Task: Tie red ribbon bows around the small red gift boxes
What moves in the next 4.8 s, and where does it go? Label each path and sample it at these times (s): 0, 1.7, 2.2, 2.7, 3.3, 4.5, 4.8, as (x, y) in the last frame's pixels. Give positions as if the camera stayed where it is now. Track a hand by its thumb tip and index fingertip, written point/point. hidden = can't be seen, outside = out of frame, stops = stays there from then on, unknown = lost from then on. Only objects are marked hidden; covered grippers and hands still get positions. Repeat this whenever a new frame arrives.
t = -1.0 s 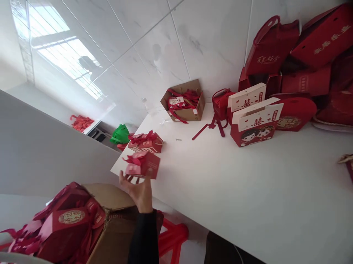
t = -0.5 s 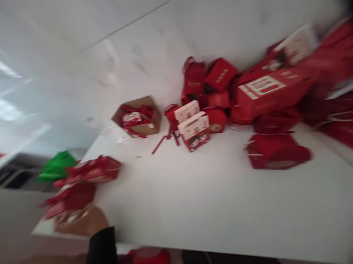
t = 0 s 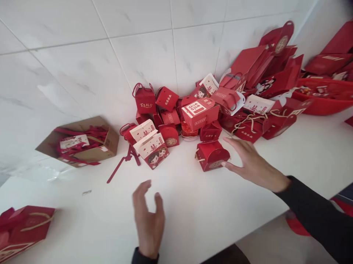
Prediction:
small red gift box with rounded flaps and gold cord handles: (212, 155) (212, 155) (212, 155) (177, 215) (180, 213) (184, 214) (183, 214)
red satin ribbon: hidden (43, 100) (136, 164) (205, 211) (185, 214) (198, 209) (197, 208)
left hand: (155, 192)/(149, 184) (31, 101)/(39, 99) (176, 189)/(182, 168) (160, 208)/(161, 193) (179, 223)/(183, 218) (179, 211)/(185, 205) (179, 211)/(187, 205)
right hand: (224, 162)/(221, 146) (203, 191)/(196, 176) unknown

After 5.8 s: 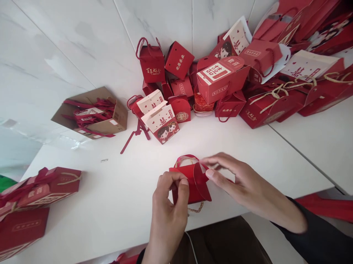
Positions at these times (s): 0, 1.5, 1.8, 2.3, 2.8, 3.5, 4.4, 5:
red satin ribbon: (200, 167) (178, 170) (175, 181) (160, 183) (181, 185) (190, 182) (194, 173) (185, 178)
left hand: (184, 178)/(189, 186) (176, 191)/(169, 180) (172, 185)/(174, 185) (127, 181)/(130, 186) (148, 193)/(156, 203) (167, 180)/(169, 184) (192, 173)/(198, 175) (206, 183)/(206, 192)
right hand: (205, 170)/(202, 171) (182, 177)/(185, 185) (179, 178)/(181, 184) (193, 187)/(186, 161) (209, 180)/(208, 172) (205, 182)/(211, 193) (202, 178)/(207, 185) (191, 168)/(171, 147)

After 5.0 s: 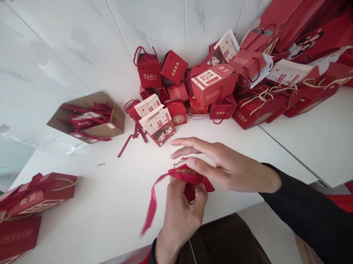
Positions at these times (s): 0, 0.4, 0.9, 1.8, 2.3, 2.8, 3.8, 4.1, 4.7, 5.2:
red satin ribbon: (182, 176) (175, 176) (180, 183) (182, 186) (183, 182) (188, 178) (190, 179) stops
left hand: (202, 181)/(202, 190) (186, 170)/(194, 186) (178, 174)/(186, 169) (179, 177)/(182, 178) (181, 181)/(185, 178) (181, 185)/(184, 182) (163, 185)/(170, 192) (157, 179)/(166, 184) (164, 175)/(162, 170) (169, 195)/(175, 183)
right hand: (187, 165)/(168, 147) (202, 173)/(200, 177) (190, 171)/(182, 172) (186, 177)/(183, 180) (190, 174)/(191, 175) (199, 169)/(212, 166) (211, 163)/(214, 168) (207, 169)/(207, 170) (205, 167)/(203, 169) (208, 177)/(208, 178)

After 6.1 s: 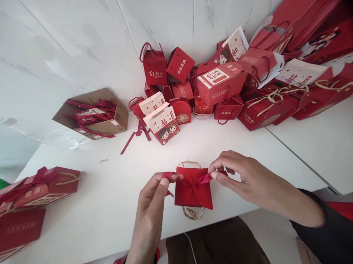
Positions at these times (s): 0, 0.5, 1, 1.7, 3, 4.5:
small red gift box with rounded flaps and gold cord handles: (193, 188) (194, 183) (197, 185) (197, 185) (197, 185) (208, 194)
red satin ribbon: (194, 183) (192, 180) (194, 183) (196, 184) (196, 182) (205, 193)
left hand: (167, 176)/(175, 183) (171, 178)/(170, 177) (155, 189)/(149, 185) (175, 183)/(172, 189) (175, 181)/(180, 181) (173, 188)/(173, 197)
right hand: (212, 172)/(211, 177) (213, 168)/(213, 175) (216, 176)/(216, 180) (217, 173)/(217, 179) (216, 173)/(217, 175) (223, 173)/(222, 179)

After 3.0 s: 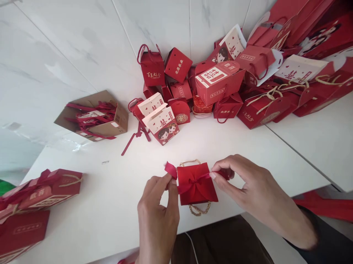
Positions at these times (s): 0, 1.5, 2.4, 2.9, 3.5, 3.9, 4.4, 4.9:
small red gift box with rounded flaps and gold cord handles: (196, 184) (207, 193) (210, 195) (210, 195) (207, 196) (214, 192) (214, 195) (216, 199)
red satin ribbon: (195, 182) (204, 192) (207, 191) (208, 193) (206, 193) (207, 187) (207, 190) (206, 182)
left hand: (174, 181)/(179, 181) (172, 188)/(172, 196) (192, 181)/(182, 170) (187, 191)/(192, 180) (190, 181)/(190, 208) (200, 182)/(204, 182) (220, 194)/(226, 184) (210, 179)/(213, 192)
right hand: (215, 173)/(216, 175) (222, 172)/(221, 178) (219, 185)/(217, 189) (226, 186)/(223, 186) (222, 190)/(225, 195) (215, 185)/(221, 189) (211, 187)/(211, 193) (215, 181)/(210, 179)

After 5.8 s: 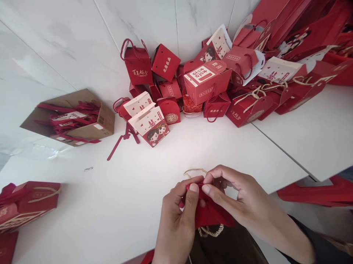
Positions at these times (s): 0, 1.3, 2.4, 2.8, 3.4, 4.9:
red satin ribbon: (199, 191) (203, 195) (206, 197) (207, 198) (206, 198) hidden
left hand: (198, 182)/(205, 177) (198, 200)/(205, 191) (201, 213)/(210, 216) (198, 203)/(201, 199) (183, 211)/(186, 225) unknown
right hand: (204, 183)/(207, 190) (206, 192)/(199, 185) (211, 186)/(209, 190) (210, 188)/(206, 192) (215, 181)/(216, 188) unknown

